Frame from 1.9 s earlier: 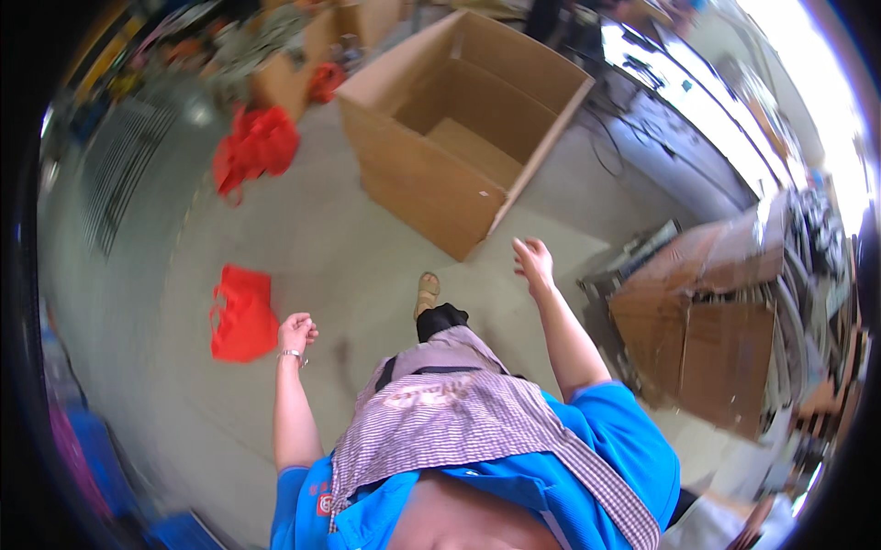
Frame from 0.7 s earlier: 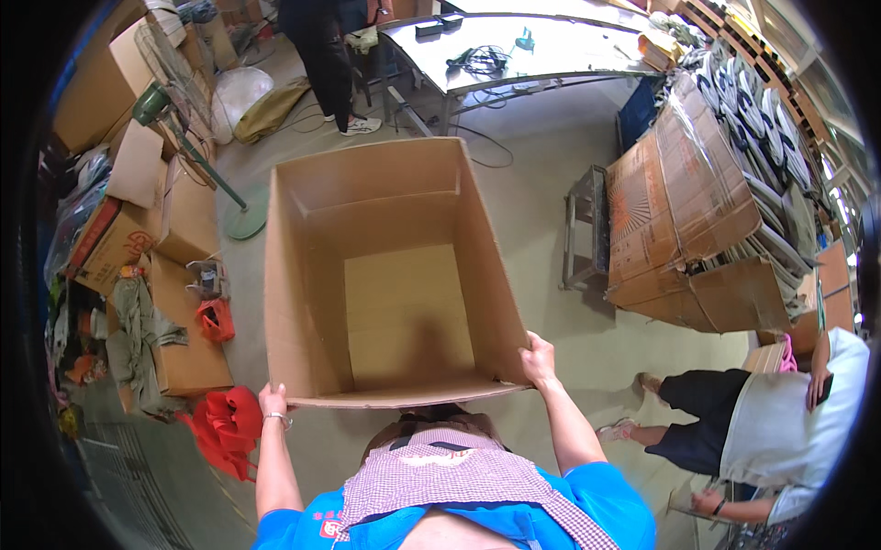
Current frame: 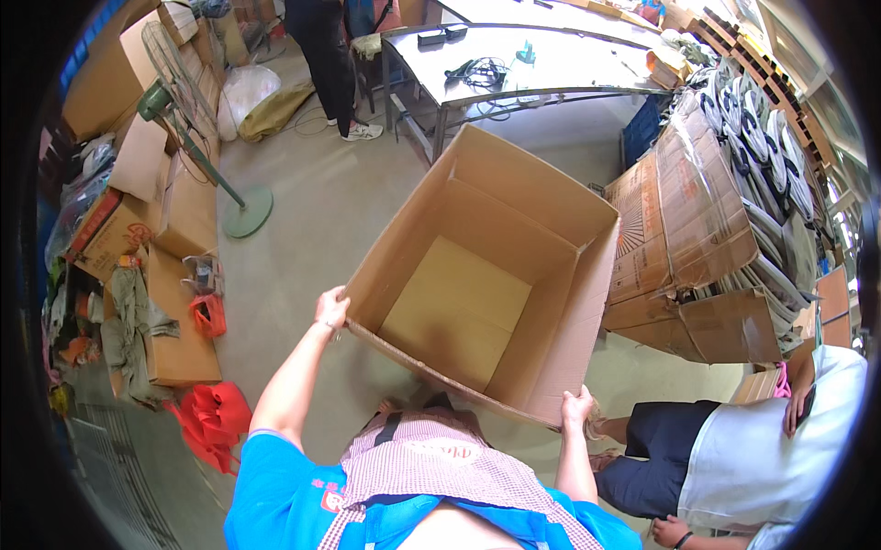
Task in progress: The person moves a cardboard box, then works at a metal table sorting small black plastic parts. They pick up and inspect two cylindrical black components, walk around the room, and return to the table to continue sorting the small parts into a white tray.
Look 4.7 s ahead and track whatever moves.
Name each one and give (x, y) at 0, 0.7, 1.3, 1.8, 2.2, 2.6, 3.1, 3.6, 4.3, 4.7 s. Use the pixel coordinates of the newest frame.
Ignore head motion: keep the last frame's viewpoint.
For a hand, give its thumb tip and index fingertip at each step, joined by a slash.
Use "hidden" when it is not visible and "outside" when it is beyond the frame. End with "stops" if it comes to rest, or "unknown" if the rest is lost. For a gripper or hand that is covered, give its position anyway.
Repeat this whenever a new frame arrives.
large open cardboard box: (482, 275) (485, 217) (468, 202) (480, 185) (474, 189) (478, 188) (493, 182) (506, 194) (514, 163) (511, 163)
left hand: (348, 297)/(351, 287) (396, 204)/(395, 184) (292, 299)/(289, 296) (291, 286)/(290, 284) (279, 244)/(280, 244) (265, 211)/(267, 211) (290, 184)/(293, 184) (369, 120)/(372, 120) (438, 84)/(440, 84) (443, 86)/(445, 86)
right hand: (567, 393)/(569, 383) (550, 354)/(561, 349) (440, 226)/(450, 219) (388, 228)/(390, 216) (409, 184)/(431, 190) (418, 197)/(440, 197) (410, 197)/(435, 200) (401, 198)/(421, 203) (533, 136)/(549, 123) (546, 144)/(545, 142)

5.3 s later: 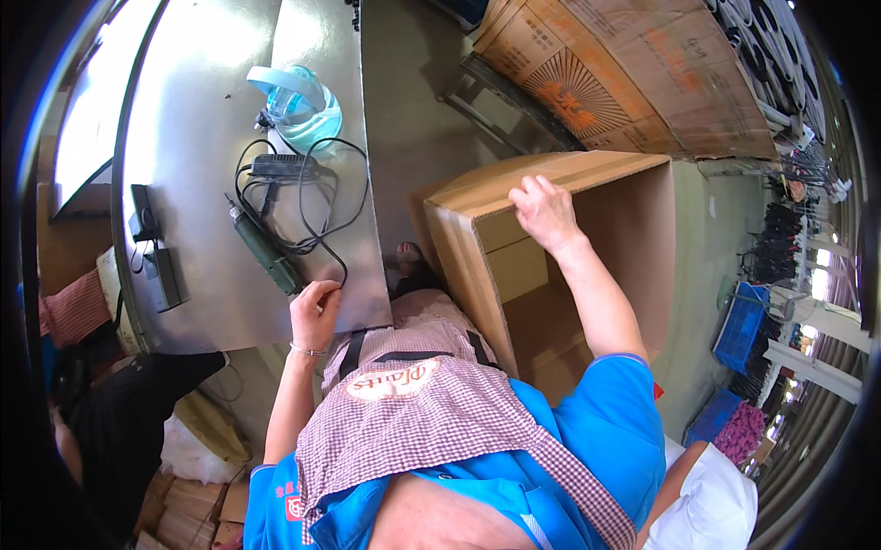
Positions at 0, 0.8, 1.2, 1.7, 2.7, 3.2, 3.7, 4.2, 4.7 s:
large open cardboard box: (553, 268) (577, 280) (594, 268) (610, 273) hidden hidden hidden hidden hidden
left hand: (335, 293)/(336, 287) (459, 193)/(465, 162) (495, 290)/(491, 271) (420, 264)/(415, 247) (402, 233)/(396, 227) (374, 222)/(368, 216) (362, 226)/(354, 221) (387, 181)/(377, 171) (419, 112)/(404, 105)
right hand: (523, 201)/(522, 201) (482, 367)/(488, 347) (575, 376)/(572, 369) (616, 327)/(618, 321) (438, 126)/(427, 114) (407, 108)/(398, 103) (248, 95)/(245, 85) (233, 108)/(232, 102) (227, 113)/(227, 118)

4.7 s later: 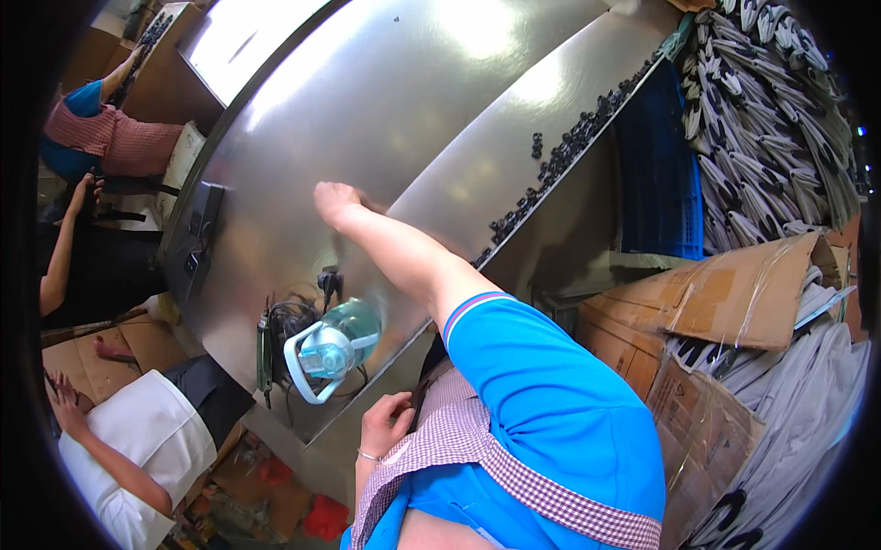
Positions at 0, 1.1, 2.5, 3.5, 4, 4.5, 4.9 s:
left hand: (411, 410)/(409, 396) (477, 186)/(492, 186) (463, 72)/(470, 82) (464, 75)/(471, 83) stops
right hand: (327, 201)/(325, 202) (521, 161)/(516, 160) outside outside outside outside outside

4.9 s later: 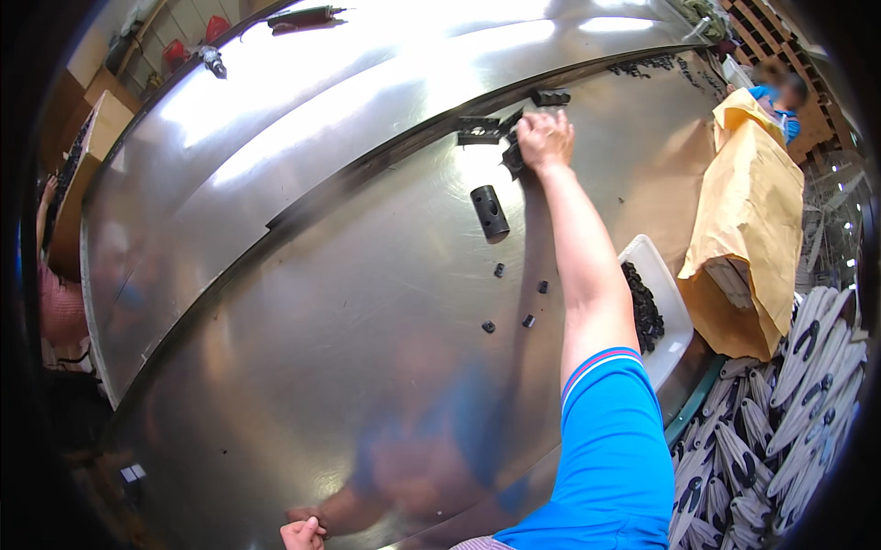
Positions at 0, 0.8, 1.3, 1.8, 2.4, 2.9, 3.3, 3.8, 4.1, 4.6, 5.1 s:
black half-cylinder plastic part: (489, 213) (489, 213) (489, 213) (489, 213) (489, 213) (489, 213) (489, 213) (489, 213) (489, 213) (489, 213) (440, 265)
black half-cylinder plastic part: (513, 158) (543, 253) (543, 253) (543, 253) (543, 253) (543, 253) (534, 264) (505, 193) (469, 217) (494, 196) (457, 212)
black half-cylinder plastic part: (511, 122) (484, 195) (484, 195) (484, 195) (484, 195) (484, 195) (484, 195) (501, 209) (455, 236) (488, 211) (443, 230)
black half-cylinder plastic part: (478, 132) (478, 132) (478, 132) (484, 147) (528, 191) (558, 225) (536, 262) (503, 192) (466, 216) (493, 196) (454, 211)
black half-cylinder plastic part: (551, 98) (537, 98) (517, 113) (490, 141) (532, 188) (560, 223) (538, 261) (503, 187) (466, 210) (494, 192) (452, 207)
right hand: (520, 121)/(527, 115) (531, 105)/(549, 79) (504, 117)/(515, 104) (488, 148)/(468, 109) (484, 212)/(490, 170) (570, 236)/(555, 201) (556, 275)/(536, 232) (514, 213)/(503, 171) (465, 244)/(472, 187) (479, 230)/(493, 178) (469, 232)/(459, 193)

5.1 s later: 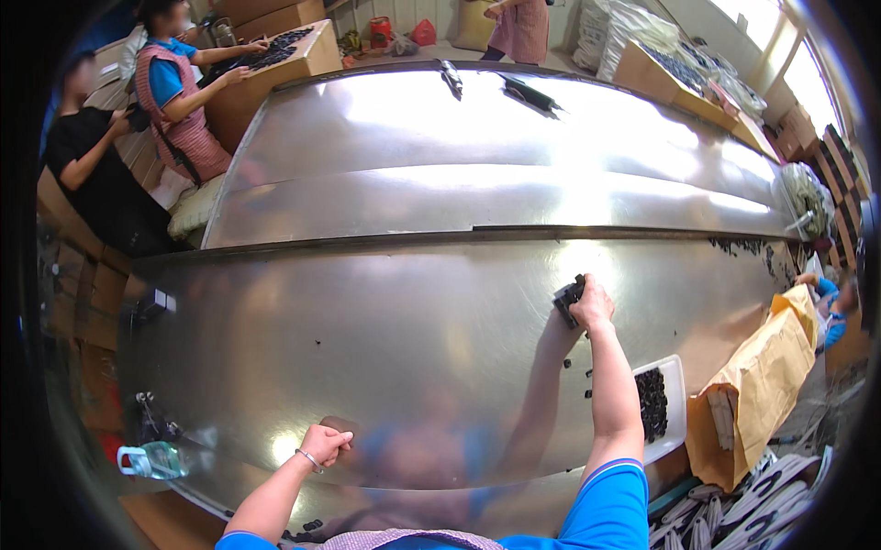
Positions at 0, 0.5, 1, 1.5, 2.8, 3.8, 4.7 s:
black half-cylinder plastic part: (566, 309) (539, 309) (473, 341) (460, 348) (383, 430) (376, 421) (359, 398)
black half-cylinder plastic part: (573, 291) (555, 293) (486, 335) (462, 347) hidden hidden hidden
black half-cylinder plastic part: (570, 294) (551, 297) (476, 342) (453, 355) hidden hidden hidden
black half-cylinder plastic part: (575, 289) (558, 290) (489, 330) (464, 345) hidden hidden hidden
black half-cylinder plastic part: (578, 285) (562, 286) (490, 326) (463, 344) hidden hidden hidden
left hand: (350, 435)/(345, 449) (354, 434)/(349, 449) (355, 437)/(351, 446) (378, 421)/(370, 402) (360, 433)/(369, 409) (376, 429)/(374, 403) (344, 421)/(348, 379)
right hand: (579, 305)/(585, 279) (547, 307)/(564, 280) (471, 343)/(477, 321) (469, 358)/(451, 323) (376, 410)/(385, 396) (393, 388)/(384, 394) (415, 377)/(370, 367)

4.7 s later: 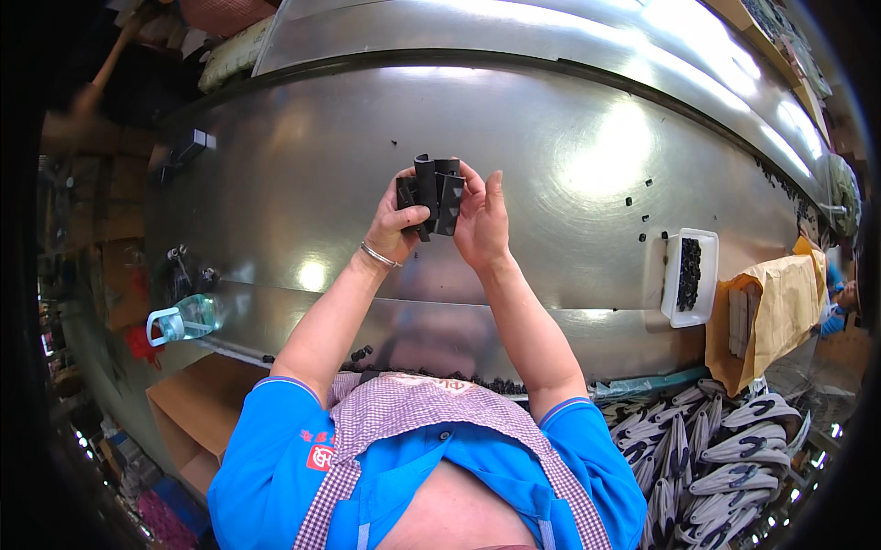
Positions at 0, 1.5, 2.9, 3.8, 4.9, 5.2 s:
black half-cylinder plastic part: (431, 197) (379, 268) (364, 302) (347, 308) (344, 317) (326, 319)
left hand: (424, 211)/(427, 171) (385, 278)/(373, 241) (361, 318)/(367, 281) (315, 295)/(329, 279) (327, 310)/(335, 291) (308, 314)/(316, 297)
right hand: (501, 171)/(451, 161) (385, 248)/(376, 246) (365, 286)/(372, 277) (333, 308)/(331, 292) (341, 318)/(328, 296) (323, 321)/(317, 297)

